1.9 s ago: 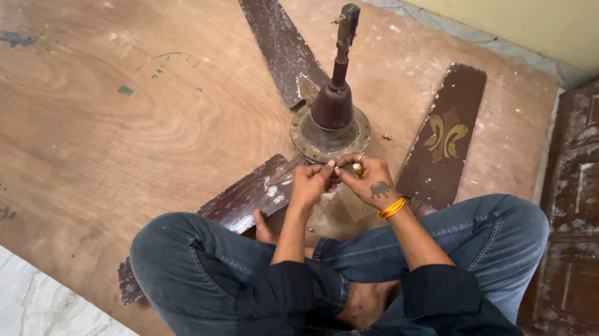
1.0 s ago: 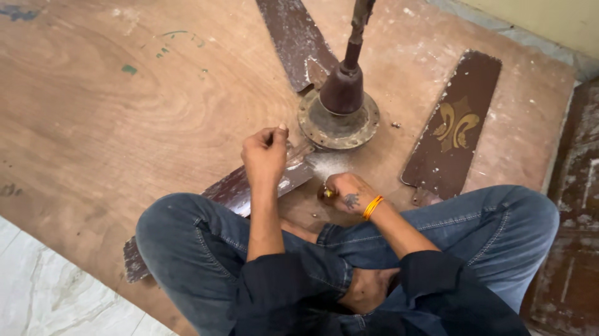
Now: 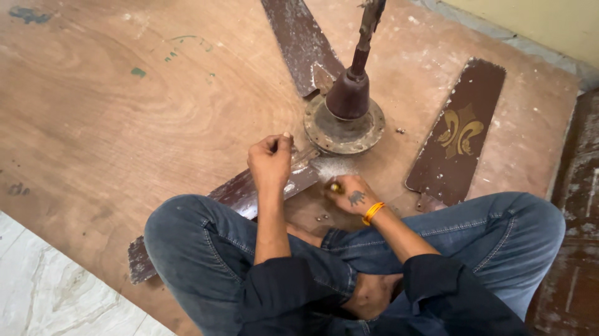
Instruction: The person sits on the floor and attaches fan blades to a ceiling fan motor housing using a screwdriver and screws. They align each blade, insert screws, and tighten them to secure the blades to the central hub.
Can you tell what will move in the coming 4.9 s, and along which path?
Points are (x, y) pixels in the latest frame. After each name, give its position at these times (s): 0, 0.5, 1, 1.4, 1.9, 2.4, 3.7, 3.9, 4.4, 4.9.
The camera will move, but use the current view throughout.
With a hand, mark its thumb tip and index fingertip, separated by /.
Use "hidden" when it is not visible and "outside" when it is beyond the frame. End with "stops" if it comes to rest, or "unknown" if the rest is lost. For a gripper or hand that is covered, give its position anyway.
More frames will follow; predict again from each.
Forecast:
yellow-handled screwdriver: (335, 188) (317, 163) (304, 152) (293, 144) hidden hidden (302, 111) (326, 145) (376, 131) (378, 12)
brown fan blade with gold motif: (458, 133) (458, 133) (458, 133) (458, 133) (450, 133) (445, 127) (135, 144) (166, 167) (191, 192) (202, 187)
worn brown fan blade: (232, 198) (231, 194) (212, 184) (207, 185) (200, 185) (200, 185) (200, 185) (200, 185) hidden hidden
left hand: (286, 134)/(287, 140) (274, 130)/(281, 133) (288, 134)/(289, 138) (299, 147)/(301, 150) (309, 154)/(309, 158) (315, 160)/(312, 163) (216, 142)/(219, 145) (221, 156)/(225, 157) (240, 177)/(240, 179) (275, 161)/(269, 152)
right hand: (326, 193)/(326, 187) (300, 174)/(311, 182) (287, 158)/(294, 164) (281, 159)/(285, 159) (446, 143)/(470, 137) (441, 141)/(459, 148) (286, 109)/(291, 84) (312, 142)/(315, 125) (364, 132)/(369, 127) (375, 16)/outside

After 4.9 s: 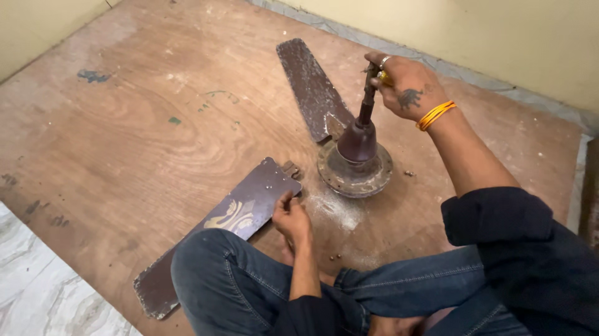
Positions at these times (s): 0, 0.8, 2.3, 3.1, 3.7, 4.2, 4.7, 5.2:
yellow-handled screwdriver: (383, 77) (389, 91) (406, 98) (425, 173) (393, 187) (389, 192) (385, 191) (376, 191)
worn brown fan blade: (313, 90) (350, 61) (496, 183) (422, 216) (411, 227) (407, 230) (405, 229) (397, 229)
left hand: (293, 200)/(288, 192) (373, 110)/(374, 95) (376, 117)/(374, 98) (378, 133)/(382, 112) (344, 206)/(344, 204) (367, 216)/(370, 213) stops
right hand: (380, 79)/(371, 52) (395, 94)/(380, 77) (386, 95)/(400, 81) (418, 158)/(412, 168) (398, 190)/(396, 183) (398, 197)/(400, 193) (397, 199)/(386, 186) (388, 199)/(380, 191)

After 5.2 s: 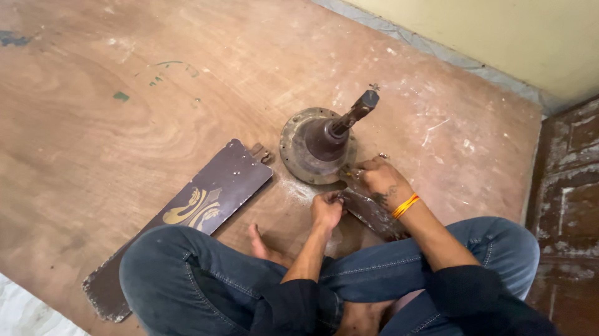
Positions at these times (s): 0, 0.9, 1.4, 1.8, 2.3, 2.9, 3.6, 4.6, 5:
yellow-handled screwdriver: (354, 174) (360, 176) (364, 178) (360, 176) hidden hidden (356, 184) (372, 170) (370, 170)
worn brown fan blade: (373, 211) (386, 210) (380, 213) (377, 213) (384, 214) stops
right hand: (365, 182)/(357, 174) (338, 190)/(352, 191) (368, 185)/(372, 179) (367, 183)/(362, 176) (364, 181)/(359, 176) (356, 180)/(358, 180) (364, 187)/(362, 194) (372, 173)/(369, 163) (372, 174)/(369, 163)

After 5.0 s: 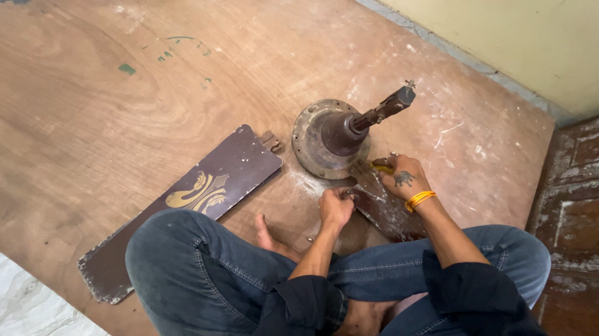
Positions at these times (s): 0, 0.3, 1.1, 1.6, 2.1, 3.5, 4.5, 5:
yellow-handled screwdriver: (379, 168) (376, 164) (377, 162) (378, 161) (374, 156) (375, 158) hidden hidden
right hand: (381, 172)/(378, 161) (381, 170)/(377, 160) (369, 164)/(372, 158) (376, 163)/(383, 172) (380, 165)/(379, 159) (380, 161)/(385, 161) (382, 161)/(386, 165) (371, 158)/(382, 160)

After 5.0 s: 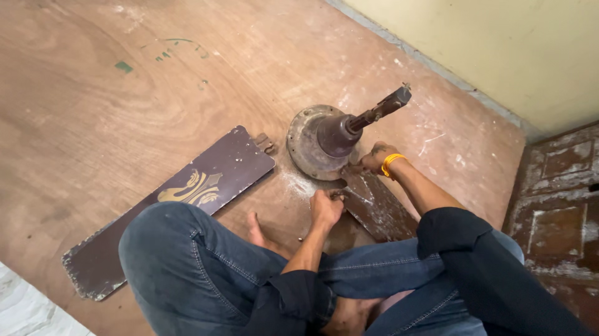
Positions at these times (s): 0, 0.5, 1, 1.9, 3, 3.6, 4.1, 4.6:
right hand: (359, 164)/(370, 166) (367, 167)/(372, 172) (360, 168)/(367, 179) (363, 164)/(365, 175) (363, 165)/(367, 176) (362, 163)/(367, 176) (356, 166)/(364, 161) (364, 170)/(371, 167)

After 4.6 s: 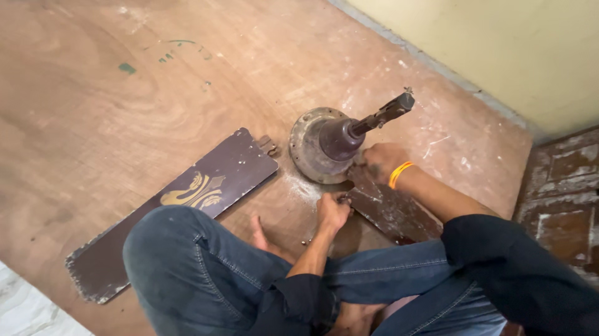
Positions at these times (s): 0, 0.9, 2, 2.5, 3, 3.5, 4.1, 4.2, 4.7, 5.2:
yellow-handled screwdriver: hidden hidden (359, 171) (359, 185) (364, 183) (379, 176) (373, 163) (373, 162) (372, 157) (370, 156)
worn brown fan blade: (392, 210) (397, 212) (455, 230) (455, 230) (455, 230) (455, 230) (455, 230) (455, 230) (414, 213) (414, 209)
left hand: (346, 200)/(346, 196) (344, 200)/(345, 196) (327, 204)/(323, 195) (331, 212)/(328, 202) (337, 212)/(335, 203) (341, 215)/(341, 208) (341, 214)/(341, 208) (340, 214)/(340, 208) (349, 204)/(341, 201) (351, 201)/(345, 200)
right hand: (368, 170)/(375, 167) (365, 176)/(371, 177) (360, 176)/(364, 173) (357, 184)/(361, 182) (366, 186)/(368, 186) (380, 180)/(381, 174) (378, 172)/(382, 170) (377, 169)/(379, 166) (378, 158)/(376, 157) (376, 158)/(375, 157)

